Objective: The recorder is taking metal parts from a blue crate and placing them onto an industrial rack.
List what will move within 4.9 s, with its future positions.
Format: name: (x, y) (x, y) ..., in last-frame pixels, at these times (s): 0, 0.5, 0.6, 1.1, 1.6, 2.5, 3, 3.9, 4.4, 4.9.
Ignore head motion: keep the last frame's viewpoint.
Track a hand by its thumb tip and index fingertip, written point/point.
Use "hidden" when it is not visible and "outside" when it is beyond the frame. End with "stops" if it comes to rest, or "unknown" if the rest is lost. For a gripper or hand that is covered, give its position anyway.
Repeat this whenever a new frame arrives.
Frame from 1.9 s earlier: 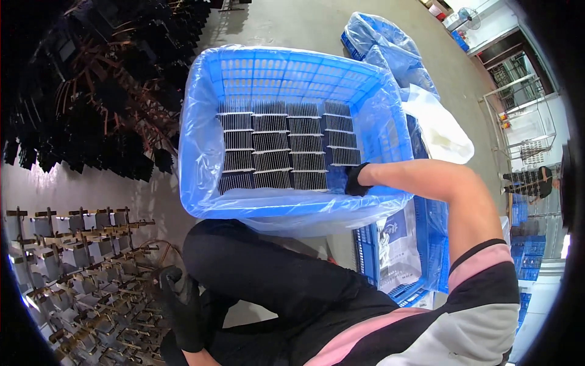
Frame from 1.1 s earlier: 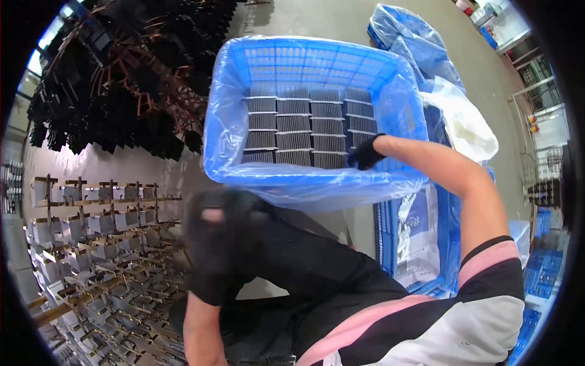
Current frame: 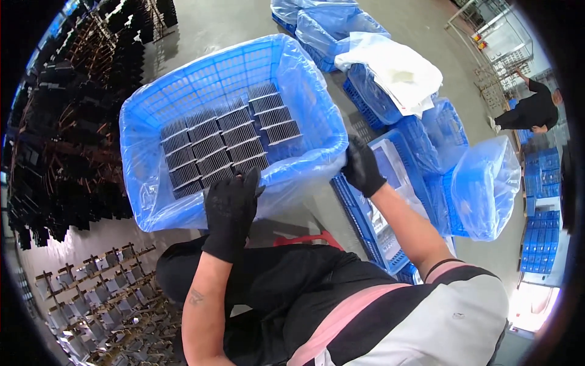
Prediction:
metal rack loaded with silver heat sinks: (110, 307) (110, 307) (110, 307) (110, 307) (110, 307) (110, 307) (110, 307) (108, 330) (117, 331) (114, 325)
silver finned heat sink: hidden hidden hidden hidden hidden hidden (45, 293) (44, 293) (43, 276) (48, 270)
left hand: (261, 191)/(255, 171) (253, 191)/(251, 174) (262, 188)/(255, 170) (260, 189)/(258, 171) (267, 192)/(261, 171) (257, 203)/(245, 176) (182, 358)/(176, 361) unknown
right hand: (339, 147)/(337, 142) (337, 156)/(329, 148) (333, 159)/(329, 149) (339, 166)/(339, 162) (296, 142)/(293, 140) (305, 142)/(303, 141) (187, 188)/(168, 175) (43, 273)/(44, 269) (57, 264)/(49, 254) (67, 272)/(58, 254)

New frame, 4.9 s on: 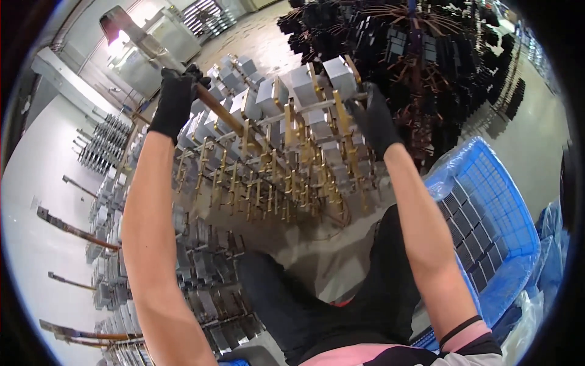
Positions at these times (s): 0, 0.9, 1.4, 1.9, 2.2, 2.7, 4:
metal rack loaded with silver heat sinks: (283, 146) (276, 160) (281, 169) (272, 195) (282, 190) (294, 180) (289, 155)
silver finned heat sink: (340, 76) (358, 110) (359, 150) (335, 225) (344, 215) (365, 211) (223, 189)
left hand: (193, 73)/(187, 72) (188, 75)/(194, 72) (185, 67)/(194, 72) (177, 79)/(182, 85) (179, 87)/(187, 96) (192, 89)/(200, 99) (225, 71)/(213, 62)
right hand: (348, 101)/(359, 90) (359, 162)/(380, 136) (346, 215)/(362, 190) (333, 308)/(330, 279) (341, 144)/(331, 117) (266, 147)/(258, 140) (254, 126)/(255, 124)

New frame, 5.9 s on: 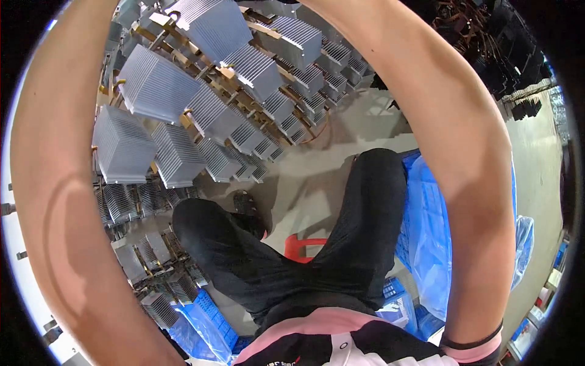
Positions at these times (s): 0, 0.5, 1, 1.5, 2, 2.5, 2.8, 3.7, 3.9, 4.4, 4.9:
metal rack loaded with silver heat sinks: (247, 87) (242, 87) (225, 92) (245, 70) (265, 63) (257, 76) (254, 80) (242, 72) (238, 72) (248, 71) (244, 76)
silver finned heat sink: (123, 145) (117, 101) (120, 174) (113, 146) (149, 89) (143, 109) (133, 125) (112, 146) (107, 149) (119, 138) (113, 141)
right hand: outside (178, 13)/(187, 9) (196, 1)/(202, 2) (150, 60)/(159, 48) (195, 7)/(200, 7) (198, 21)/(200, 20) (176, 39)/(184, 37) (197, 8)/outside (193, 4)/outside (193, 8)/outside outside

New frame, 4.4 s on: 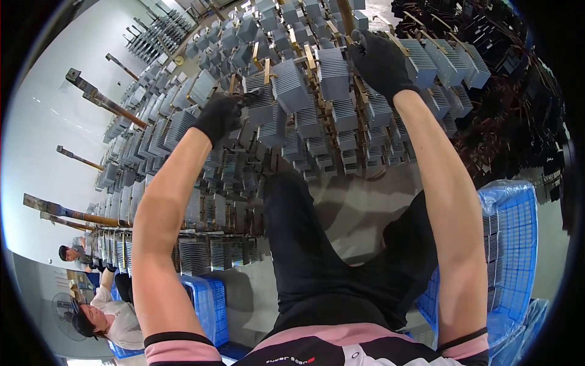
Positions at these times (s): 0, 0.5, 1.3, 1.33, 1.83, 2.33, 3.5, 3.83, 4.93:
metal rack loaded with silver heat sinks: (356, 105) (360, 106) (442, 106) stops
silver finned heat sink: (259, 100) (256, 98) (381, 186) (396, 190) (487, 241) (384, 218) (360, 37) hidden hidden
left hand: (244, 98)/(248, 100) (249, 116)/(250, 90) (342, 222)/(333, 196) (357, 226)/(351, 198) (378, 228)/(380, 206) (374, 252)/(362, 192) (344, 250)/(341, 227) (327, 243)/(327, 224) (438, 212)/(444, 195)
right hand: (353, 45)/(357, 33) (366, 34)/(365, 28) (370, 228)/(401, 185) (382, 227)/(415, 188) (486, 265)/(510, 235) (394, 238)/(419, 185) (405, 55)/(387, 26) (388, 36)/(379, 21) (348, 350)/(348, 353)

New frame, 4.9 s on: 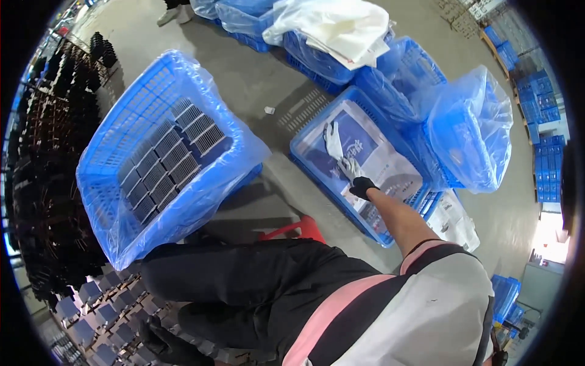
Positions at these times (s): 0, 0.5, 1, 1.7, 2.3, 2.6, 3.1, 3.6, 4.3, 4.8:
newspaper sheet with blue print: (366, 160) (360, 157) (360, 157) (365, 163) (348, 103) (127, 147) (83, 178) (95, 145) (83, 199) (101, 165)
left hand: (152, 324)/(141, 319) (138, 302)/(124, 294) (145, 299)/(133, 290) (144, 283)/(135, 275) (157, 270)/(133, 256) (182, 265)/(168, 236) (50, 246)/(37, 237) (75, 222)/(58, 210) (115, 252)/(102, 240) unknown
right hand: (348, 191)/(352, 184) (330, 182)/(333, 171) (328, 182)/(331, 169) (357, 164)/(353, 162) (373, 79)/(365, 65) (238, 166)/(206, 151) (218, 120)/(182, 42) (194, 120)/(162, 65) (164, 145)/(148, 148) (149, 165)/(134, 159)

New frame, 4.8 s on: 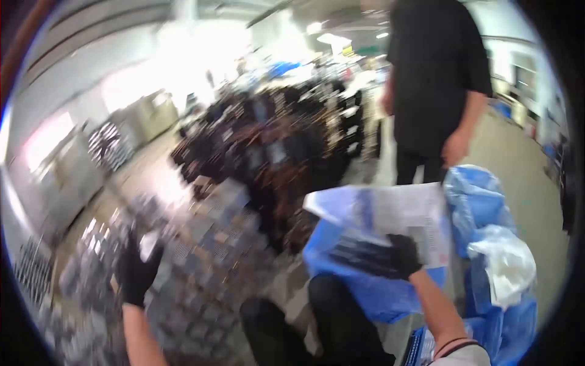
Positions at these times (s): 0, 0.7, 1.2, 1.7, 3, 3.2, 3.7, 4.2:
silver finned heat sink: (149, 242) (265, 248) (323, 131) (388, 217) (413, 284) (411, 292) (411, 280) (411, 280)
newspaper sheet with blue print: (388, 220) (465, 228) (447, 277) (437, 298) (442, 332) (443, 332) (450, 313) (430, 200)
left hand: (158, 248)/(133, 225) (250, 267)/(248, 247) (307, 138)/(332, 116) (381, 213)/(391, 212) (408, 293)/(414, 284) (406, 297)/(413, 288) (420, 255)/(424, 239) (401, 210)/(398, 205)
right hand: (391, 250)/(390, 238) (485, 243)/(483, 237) (475, 278)/(473, 269) (461, 306)/(461, 301) (452, 344)/(450, 342) (446, 346)/(449, 342) (487, 325)/(490, 322) (495, 182)/(493, 170)

